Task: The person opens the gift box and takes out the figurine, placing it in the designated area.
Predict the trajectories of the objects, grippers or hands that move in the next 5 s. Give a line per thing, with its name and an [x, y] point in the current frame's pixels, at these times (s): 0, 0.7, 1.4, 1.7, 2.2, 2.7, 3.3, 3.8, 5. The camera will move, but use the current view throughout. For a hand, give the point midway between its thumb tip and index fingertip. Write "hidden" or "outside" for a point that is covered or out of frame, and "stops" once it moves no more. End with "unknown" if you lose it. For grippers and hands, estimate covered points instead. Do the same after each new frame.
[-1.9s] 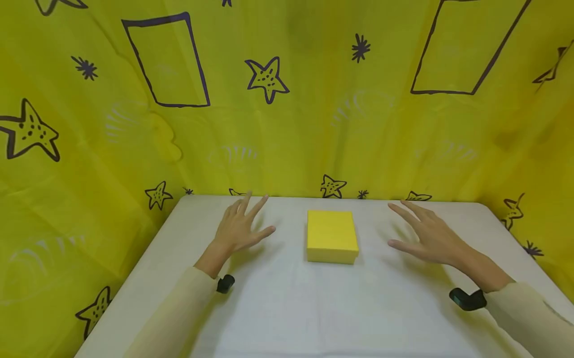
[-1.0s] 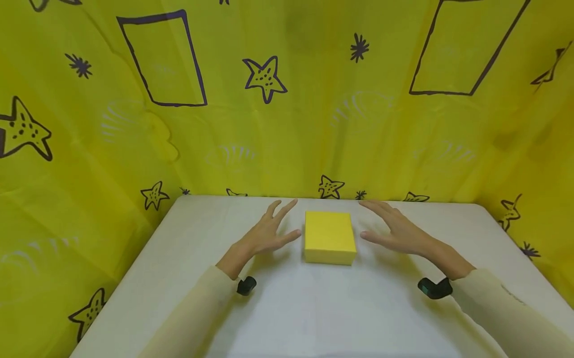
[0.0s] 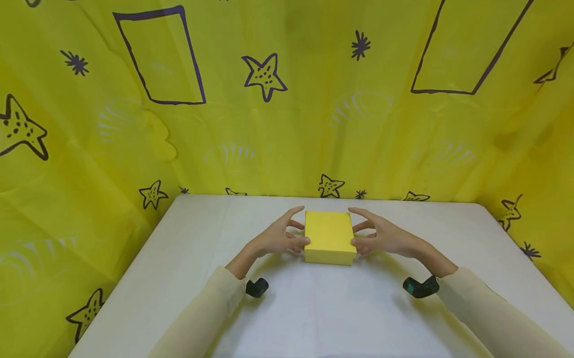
yellow gift box lid: [330, 233] [330, 233] [330, 233] [330, 230] [331, 223] [332, 206] [329, 198] [325, 189] [325, 188]
left hand: [310, 224] [312, 228] [313, 227] [313, 225] [312, 216] [312, 201] [310, 195] [306, 188] [305, 179]
right hand: [356, 226] [355, 228] [356, 228] [355, 226] [357, 216] [360, 200] [358, 192] [355, 188] [354, 178]

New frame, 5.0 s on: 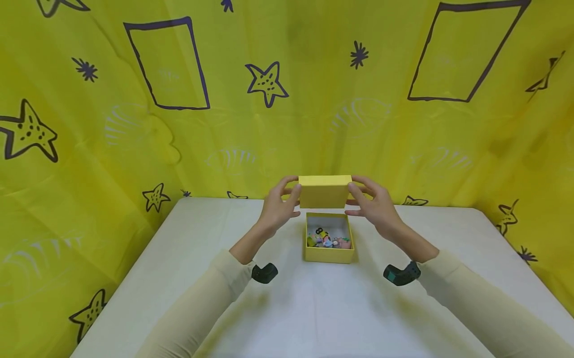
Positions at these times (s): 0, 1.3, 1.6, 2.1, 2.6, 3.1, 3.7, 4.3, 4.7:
yellow gift box lid: [325, 191] [328, 199] [325, 203] [304, 205] [278, 211] [255, 219] [235, 230] [229, 238] [229, 240]
left hand: [305, 182] [305, 203] [302, 206] [283, 210] [258, 216] [234, 224] [215, 234] [210, 241] [211, 243]
right hand: [353, 182] [359, 201] [355, 206] [333, 210] [306, 214] [281, 222] [260, 233] [253, 241] [252, 243]

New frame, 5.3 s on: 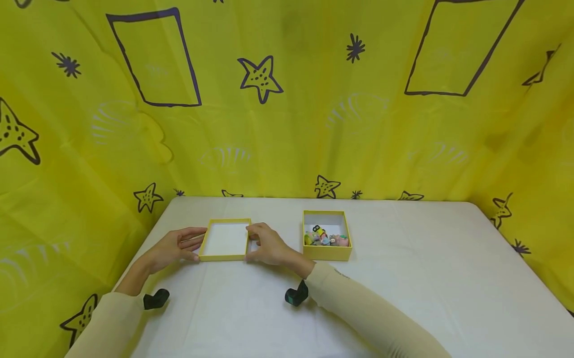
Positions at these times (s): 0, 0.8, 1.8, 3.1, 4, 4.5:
left hand: [206, 245] [205, 243] [220, 222] [264, 218] [290, 222] [302, 226]
right hand: [248, 244] [249, 241] [266, 230] [326, 223] [334, 227] [332, 228]

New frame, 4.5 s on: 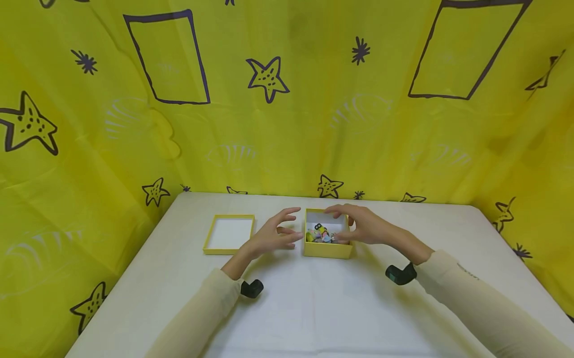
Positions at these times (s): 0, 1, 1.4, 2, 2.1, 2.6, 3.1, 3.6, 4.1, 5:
small gray figurine: [326, 239] [326, 239] [326, 239] [326, 239] [326, 239] [326, 239] [330, 237] [331, 233] [334, 216] [339, 210]
right hand: [334, 226] [333, 235] [335, 239] [337, 240] [337, 240] [336, 240] [334, 238] [334, 231] [336, 217] [342, 209]

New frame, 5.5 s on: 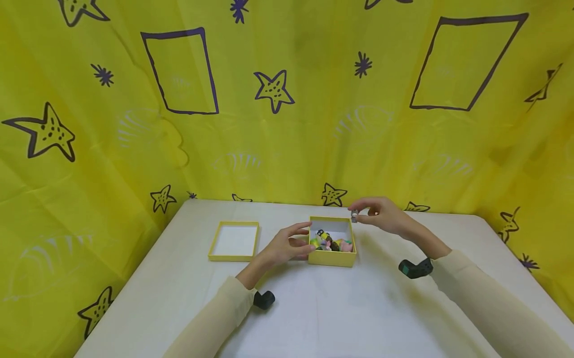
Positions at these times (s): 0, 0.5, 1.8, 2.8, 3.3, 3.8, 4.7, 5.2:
small gray figurine: [354, 217] [365, 224] [367, 234] [358, 230] stops
right hand: [356, 216] [367, 223] [369, 232] [370, 228] [371, 228] [375, 226] [359, 224] [353, 227]

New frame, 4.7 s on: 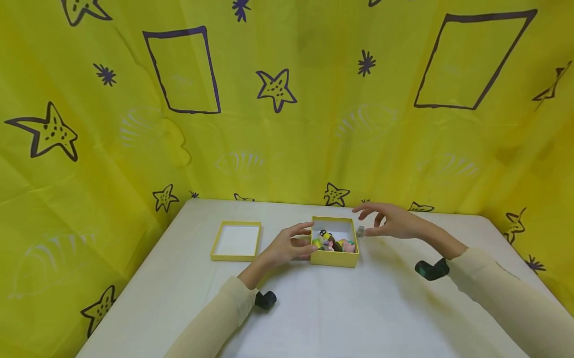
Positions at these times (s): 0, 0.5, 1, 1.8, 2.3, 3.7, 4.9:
right hand: [362, 224] [356, 227] [342, 236] [340, 248] [338, 252] [343, 253] [344, 252]

